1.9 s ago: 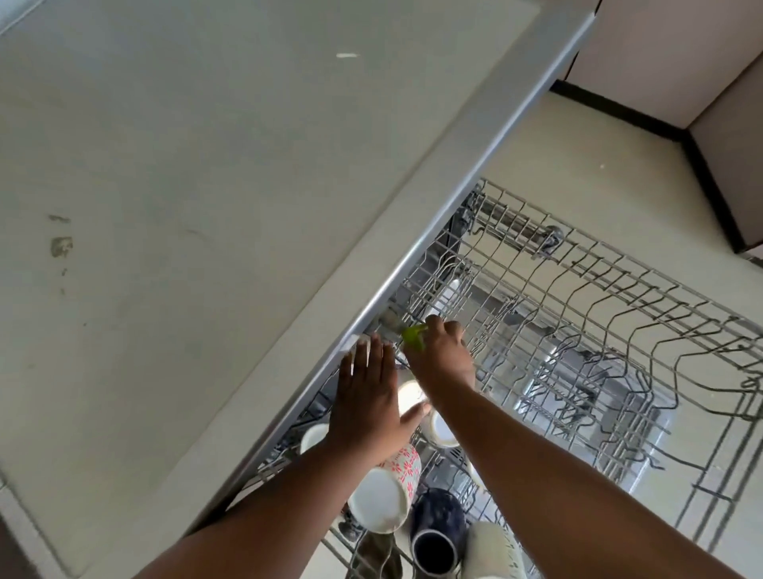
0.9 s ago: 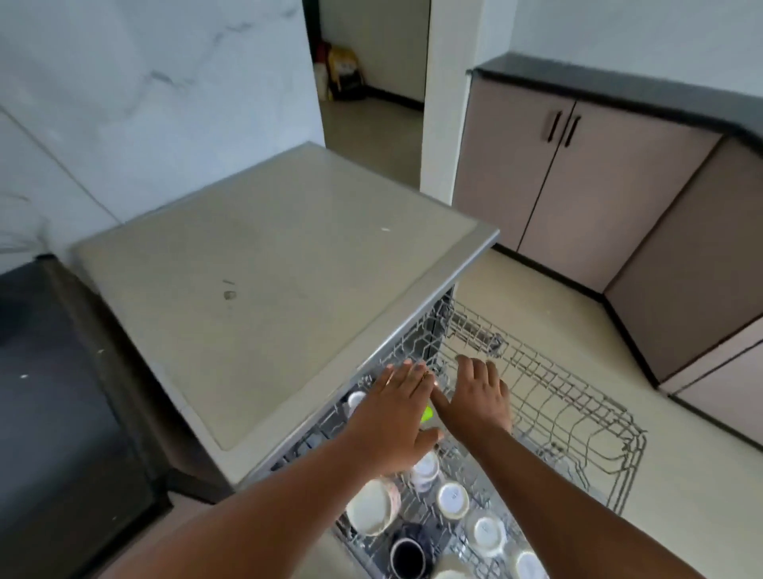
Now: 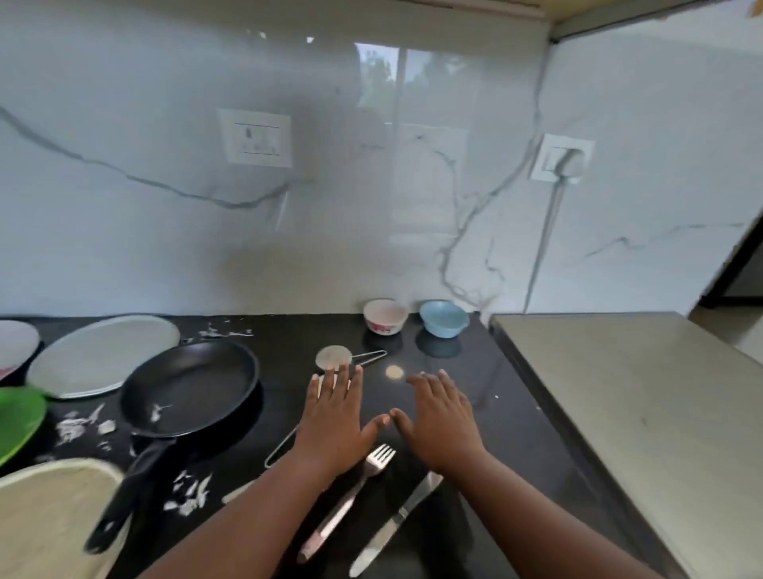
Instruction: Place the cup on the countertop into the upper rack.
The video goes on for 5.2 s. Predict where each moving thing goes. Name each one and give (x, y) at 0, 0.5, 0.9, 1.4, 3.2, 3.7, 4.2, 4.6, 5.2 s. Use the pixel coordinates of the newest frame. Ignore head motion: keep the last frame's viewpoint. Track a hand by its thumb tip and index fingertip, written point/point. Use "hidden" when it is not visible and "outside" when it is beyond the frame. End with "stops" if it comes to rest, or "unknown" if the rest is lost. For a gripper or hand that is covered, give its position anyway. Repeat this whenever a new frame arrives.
larger steel cup with wire handle: (334, 361) (334, 361) (341, 388) (357, 363) hidden outside outside outside outside
smaller steel cup with wire handle: hidden (333, 362) (331, 357) (380, 344) outside outside outside outside outside
left hand: (392, 412)/(355, 359) (318, 426)/(287, 393) (331, 411)/(311, 403) (355, 385)/(341, 385) unknown
right hand: (393, 405)/(409, 369) (363, 372)/(365, 340) (356, 365)/(356, 352) (404, 351)/(402, 353) outside outside outside outside outside

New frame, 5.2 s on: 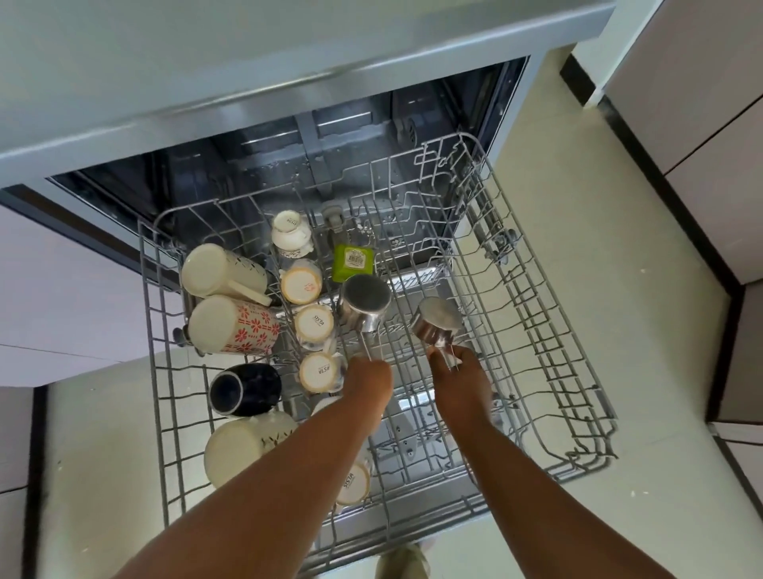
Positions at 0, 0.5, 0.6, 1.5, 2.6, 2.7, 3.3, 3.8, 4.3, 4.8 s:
smaller steel cup with wire handle: (435, 321) (402, 231) (398, 225) stops
left hand: (374, 363)/(369, 363) (372, 363)/(370, 370) (359, 365)/(364, 365) (306, 348)/(297, 308) unknown
right hand: (435, 346)/(450, 341) (401, 254)/(411, 252) (399, 248)/(408, 248) (373, 316)/(403, 275) outside outside outside outside outside outside

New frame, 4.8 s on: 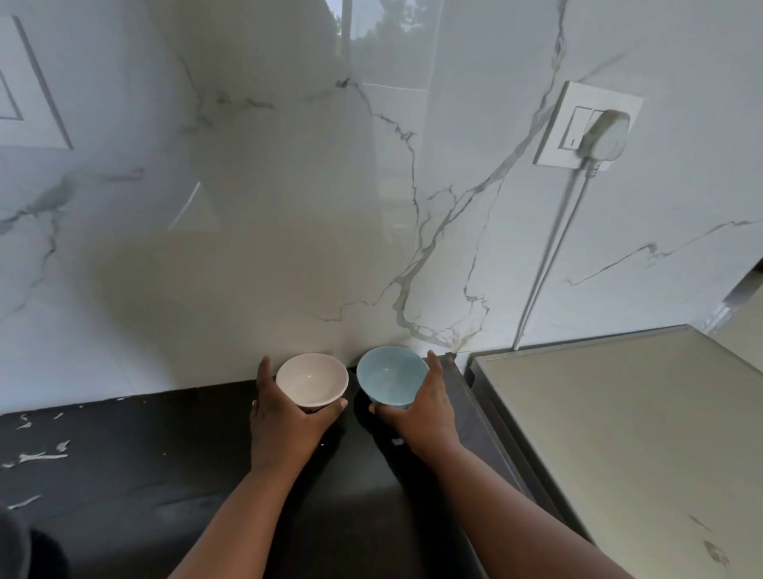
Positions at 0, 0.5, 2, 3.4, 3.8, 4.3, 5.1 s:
white floral bowl: (311, 382) (334, 373) outside outside outside outside outside
light blue bowl: (392, 377) (409, 371) outside outside outside outside outside
left hand: (347, 401)/(269, 351) (367, 401)/(281, 352) outside outside outside outside outside
right hand: (367, 408)/(428, 349) (384, 392)/(447, 352) outside outside outside outside unknown

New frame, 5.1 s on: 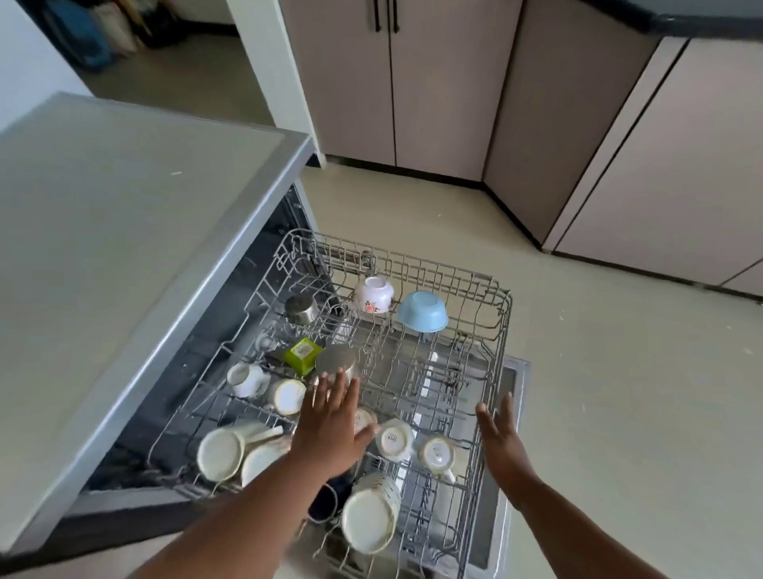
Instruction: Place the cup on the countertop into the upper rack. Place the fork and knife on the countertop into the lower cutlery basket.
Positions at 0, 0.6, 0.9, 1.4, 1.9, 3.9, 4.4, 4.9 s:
upper wire dishwasher rack: (352, 382) (356, 385) (332, 381) (299, 363) (272, 348) (258, 293) (216, 350) (216, 350)
left hand: (381, 421)/(355, 369) (337, 465)/(311, 410) (324, 452)/(291, 404) (301, 417)/(271, 369) (228, 375)/(228, 317) (225, 345)/(231, 278) (266, 410)/(215, 343) outside
right hand: (478, 403)/(504, 386) (491, 406)/(493, 398) (457, 392)/(463, 384) (372, 357)/(413, 362) (330, 369)/(358, 356) (225, 360)/(257, 328) (284, 480)/(303, 397) outside

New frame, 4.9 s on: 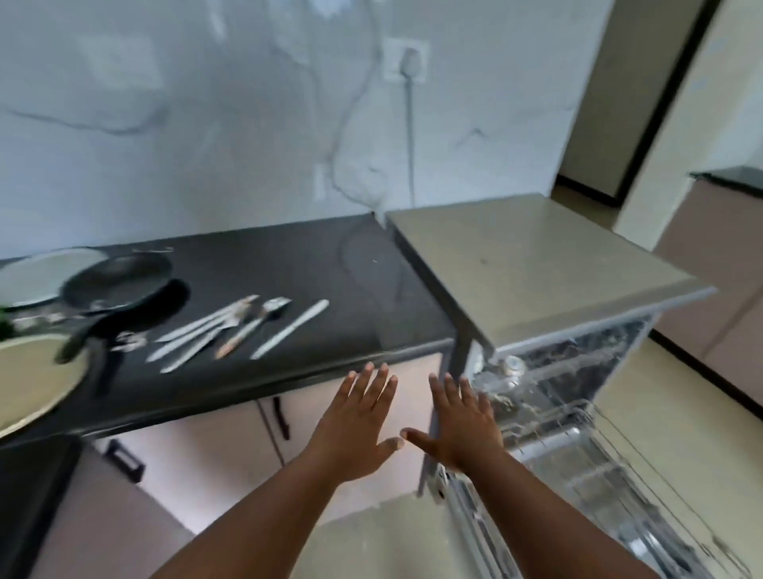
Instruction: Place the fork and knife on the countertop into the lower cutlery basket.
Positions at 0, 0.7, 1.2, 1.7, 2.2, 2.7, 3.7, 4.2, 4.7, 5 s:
steel fork: (205, 339) (205, 339) (205, 339) (223, 314) (219, 323) (309, 288) (634, 497) (605, 470) (606, 521) (614, 537)
steel fork: (252, 327) (252, 327) (252, 327) (252, 327) (246, 342) (373, 415) outside outside (635, 577) (618, 572)
left hand: (406, 432)/(394, 369) (225, 415)/(179, 380) (268, 359)/(226, 333) (228, 321)/(224, 308) (218, 326)/(214, 322) (314, 295)/(316, 294) (619, 514)/(622, 509) (601, 472)/(604, 471) (601, 528)/(603, 522) (613, 548)/(612, 542)
right hand: (402, 424)/(434, 368) (237, 381)/(260, 309) (309, 347)/(297, 320) (269, 325)/(259, 313) (255, 319)/(249, 316) (343, 317)/(333, 314) outside outside (634, 569)/(633, 570) (622, 571)/(612, 572)

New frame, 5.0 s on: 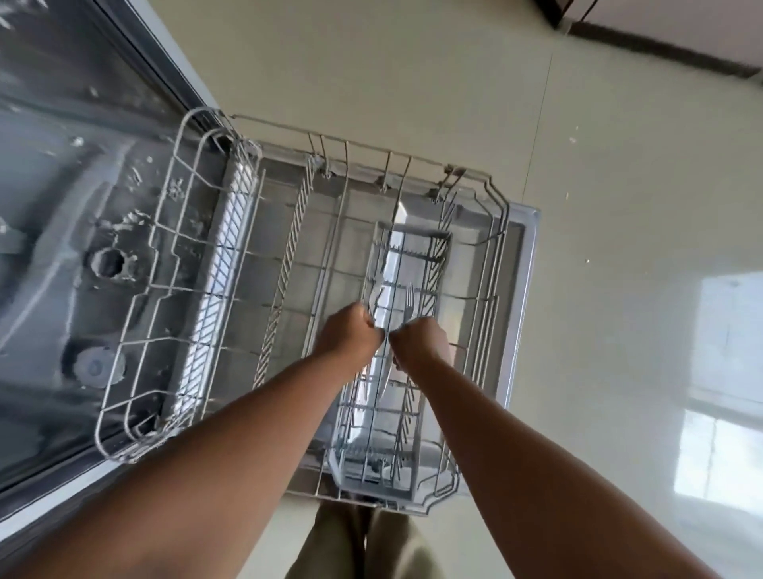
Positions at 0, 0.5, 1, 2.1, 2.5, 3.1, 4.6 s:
steel fork: (399, 334) (398, 310) (398, 314) (388, 330) (389, 321) hidden hidden
left hand: (378, 330)/(372, 329) (381, 317)/(378, 316) (378, 321)/(378, 318) (384, 317)/(353, 307) (387, 317)/(355, 319) (328, 472)/(289, 394) unknown
right hand: (401, 336)/(395, 343) (396, 332)/(388, 338) (398, 341)/(388, 350) (386, 332)/(382, 330) (389, 328)/(384, 339) (337, 458)/(361, 402) unknown

